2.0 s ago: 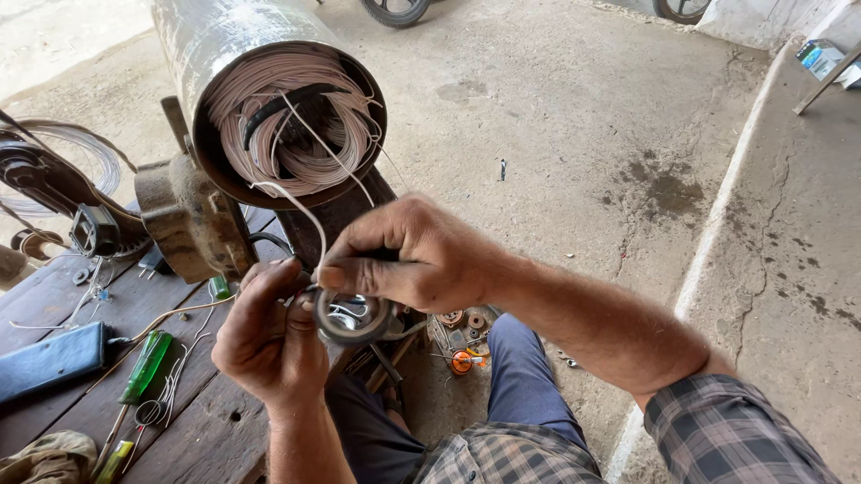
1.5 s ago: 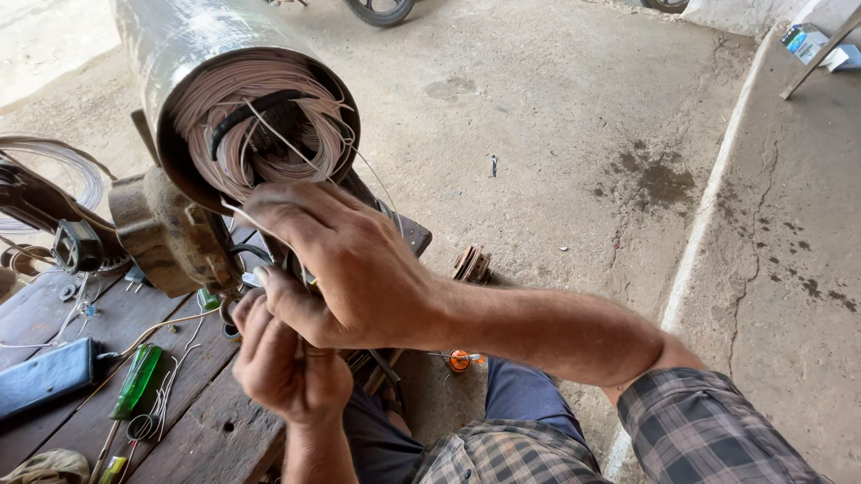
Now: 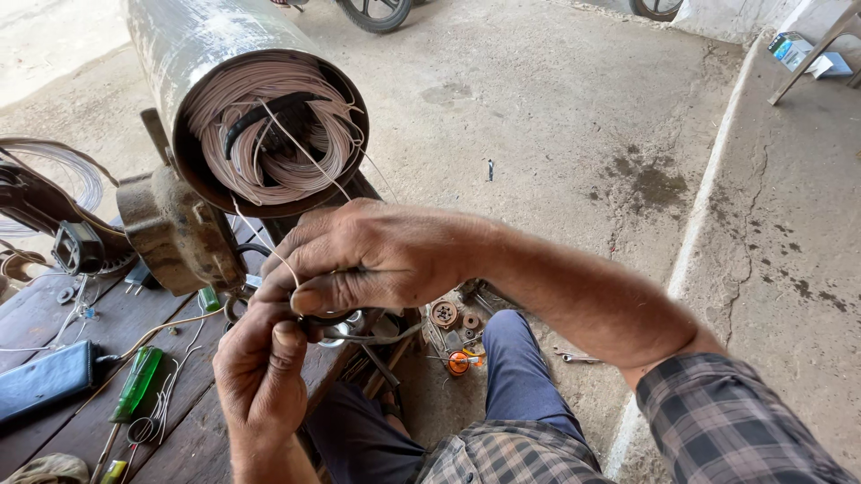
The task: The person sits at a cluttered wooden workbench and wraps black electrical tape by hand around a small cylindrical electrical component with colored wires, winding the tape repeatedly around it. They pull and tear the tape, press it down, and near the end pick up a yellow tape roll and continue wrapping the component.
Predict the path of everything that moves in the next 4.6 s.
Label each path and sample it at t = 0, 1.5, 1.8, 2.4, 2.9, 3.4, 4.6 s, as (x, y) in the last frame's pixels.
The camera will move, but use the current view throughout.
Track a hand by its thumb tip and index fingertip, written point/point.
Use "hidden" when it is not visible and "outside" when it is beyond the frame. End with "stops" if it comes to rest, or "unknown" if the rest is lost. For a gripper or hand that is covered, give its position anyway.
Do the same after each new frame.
black electrical tape roll: (323, 319) (333, 337) (252, 337) (304, 336) (345, 335) (276, 286) hidden
cable with red and yellow wires spliced to white leads: (293, 304) (302, 291) (319, 287) (293, 293) (308, 296) (308, 294) (301, 293)
left hand: (291, 324)/(311, 310) (312, 303)/(296, 286) (310, 329)/(290, 302) (293, 318)/(298, 305) (304, 305)/(299, 287) (310, 317)/(315, 312) (309, 321)/(301, 300)
right hand: (301, 320)/(262, 297) (333, 313)/(319, 302) (311, 345)/(300, 270) (291, 323)/(257, 293) (332, 310)/(327, 303) (268, 328)/(274, 245) (256, 309)/(256, 279)

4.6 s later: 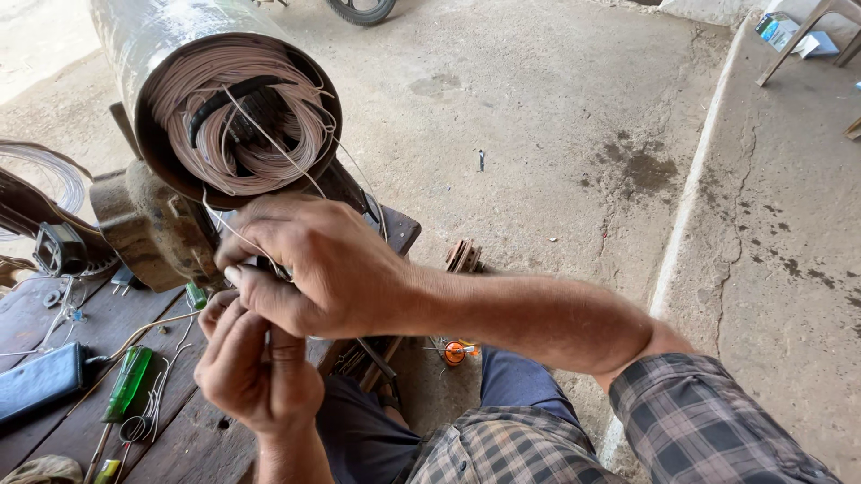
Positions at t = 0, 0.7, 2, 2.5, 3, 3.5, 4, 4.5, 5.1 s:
black electrical tape roll: hidden (231, 339) (317, 263) (360, 269) (277, 248) (222, 307) (233, 281) (339, 310) (305, 338)
cable with red and yellow wires spliced to white leads: (276, 280) (267, 295) (284, 264) (286, 261) (270, 278) (266, 295) (262, 313) (287, 302) (275, 304)
left hand: (285, 307)/(276, 287) (269, 315)/(273, 298) (308, 280)/(291, 277) (293, 275)/(273, 272) (293, 288)/(281, 273) (275, 324)/(253, 307) (334, 329)/(270, 255) (346, 292)/(326, 267) (302, 332)/(333, 304)
right hand: (227, 295)/(229, 266) (289, 333)/(259, 299) (289, 240)/(274, 239) (345, 243)/(318, 241) (290, 301)/(306, 272) (272, 318)/(240, 290) (240, 315)/(241, 270) (316, 300)/(306, 286) (351, 308)/(308, 293)

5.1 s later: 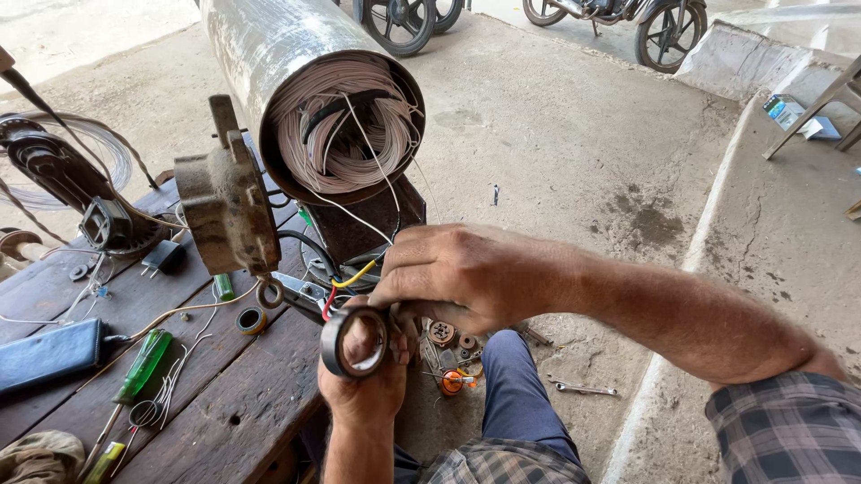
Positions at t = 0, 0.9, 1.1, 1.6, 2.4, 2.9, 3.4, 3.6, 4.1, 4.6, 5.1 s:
black electrical tape roll: (355, 342) (417, 322) (408, 340) (333, 311) (420, 326) (386, 347) (356, 279) (370, 269) (404, 295) (430, 316) (401, 326)
cable with red and yellow wires spliced to white leads: (336, 304) (358, 315) (358, 321) (339, 317) (366, 315) (353, 323) (343, 311) (350, 311) (361, 304) (382, 305) (361, 312)
left hand: (355, 335)/(383, 312) (404, 316)/(392, 289) (398, 325)/(397, 299) (325, 338)/(347, 291) (406, 318)/(401, 294) (384, 337)/(405, 329) (321, 351)/(354, 265) (365, 344)/(340, 253) (389, 306)/(371, 263) (420, 316)/(413, 287) (394, 319)/(418, 318)
right hand: (411, 316)/(377, 296) (416, 307)/(393, 288) (423, 308)/(394, 298) (382, 324)/(389, 301) (422, 311)/(405, 299) (429, 316)/(397, 303) (377, 320)/(408, 300) (377, 314)/(408, 296) (396, 315)/(414, 290) (425, 304)/(410, 288) (440, 321)/(405, 296)

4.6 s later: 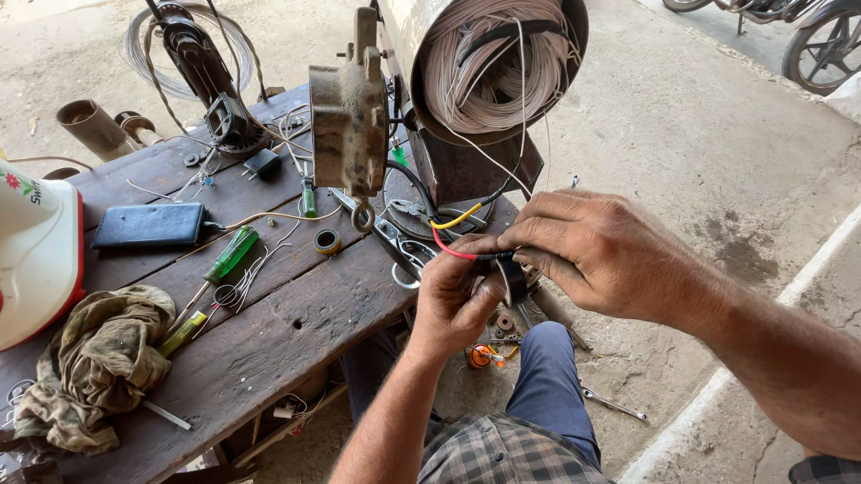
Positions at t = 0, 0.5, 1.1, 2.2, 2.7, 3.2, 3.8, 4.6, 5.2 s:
black electrical tape roll: (511, 280) (479, 282) hidden (489, 231) (509, 273) (496, 281) (502, 231) (514, 280) (513, 235)
cable with red and yellow wires spliced to white leads: (471, 255) (447, 256) (461, 252) (463, 250) (480, 257) (467, 252) (484, 250) (488, 256) (481, 230)
left hand: (501, 277)/(502, 247) (476, 272)/(497, 279) (486, 282)/(495, 209) (445, 262)/(478, 206) (500, 271)/(504, 235) (494, 265)/(509, 271) (466, 251)/(489, 215) (504, 273)/(501, 246) (492, 234)/(510, 233)
right hand: (520, 264)/(509, 244) (526, 286)/(502, 251) (489, 252)/(510, 242) (496, 264)/(520, 247) (513, 266)/(504, 243) (527, 268)/(514, 250) (504, 255)/(525, 243) (527, 266)/(508, 249) (537, 245)/(534, 229)

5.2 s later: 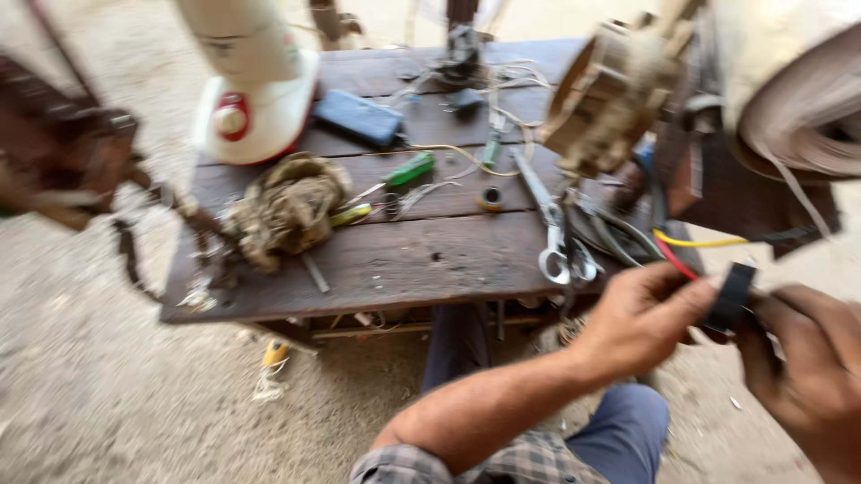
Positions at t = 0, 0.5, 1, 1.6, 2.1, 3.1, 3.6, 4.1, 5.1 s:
black electrical tape roll: (730, 297) (718, 291) (701, 318) (756, 286) (752, 314) (705, 340) (696, 359) (688, 377) (779, 357)
cable with red and yellow wires spliced to white leads: (686, 272) (696, 276) (707, 280) (754, 326) (740, 337) (691, 275) (708, 286) (708, 289) (749, 273)
left hand: (708, 284)/(722, 291) (701, 325)/(699, 269) (695, 366)/(680, 324) (720, 314)/(708, 264) (717, 335)/(762, 296) (664, 350)/(711, 316) (698, 326)/(714, 310) (711, 374)/(748, 317) (742, 320)/(800, 305)

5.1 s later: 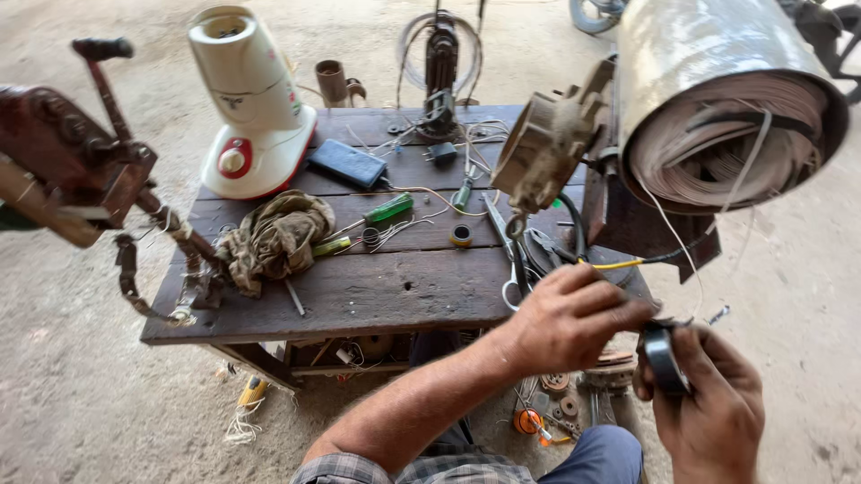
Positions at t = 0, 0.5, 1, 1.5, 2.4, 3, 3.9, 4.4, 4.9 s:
black electrical tape roll: (665, 360) (662, 369) (660, 379) hidden hidden (653, 391) (635, 384) (639, 379) (643, 374)
cable with red and yellow wires spliced to white leads: (622, 282) (621, 273) (615, 289) (610, 302) (602, 299) (594, 298) (597, 294) (603, 308) (587, 305)
left hand: (622, 322)/(655, 306) (627, 340)/(632, 326) (624, 346)/(653, 316) (632, 359)/(631, 340) (631, 361)/(631, 343) (607, 359)/(636, 324) (605, 343)/(627, 321) (632, 366)/(619, 355) (600, 345)/(604, 326)
right hand: (694, 338)/(672, 330) (663, 294)/(680, 273) (694, 366)/(668, 347) (647, 324)/(649, 299) (648, 314)/(646, 297) (677, 376)/(642, 356) (650, 355)/(620, 346) (630, 319)/(619, 304) (651, 334)/(626, 327)

